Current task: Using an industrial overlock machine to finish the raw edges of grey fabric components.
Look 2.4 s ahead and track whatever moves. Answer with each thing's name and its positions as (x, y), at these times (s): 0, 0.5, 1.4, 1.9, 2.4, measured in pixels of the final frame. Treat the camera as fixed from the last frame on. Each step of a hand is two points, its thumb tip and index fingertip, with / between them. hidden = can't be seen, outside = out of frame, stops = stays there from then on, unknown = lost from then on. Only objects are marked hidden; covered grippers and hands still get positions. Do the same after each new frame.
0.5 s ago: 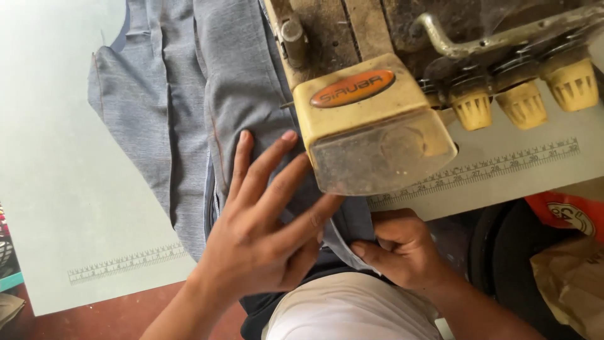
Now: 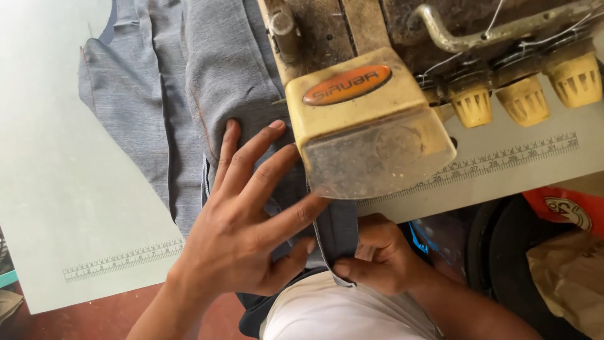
grey fabric garment: (222, 106) (216, 102) (200, 96) (164, 107) (124, 163)
left hand: (313, 236)/(326, 196) (339, 252)/(337, 199) (315, 252)/(336, 189) (311, 216)/(310, 130) (227, 202)/(227, 192)
right hand: (335, 265)/(345, 269) (343, 235)/(336, 230) (351, 188)/(346, 192) (453, 127)/(461, 139) unknown

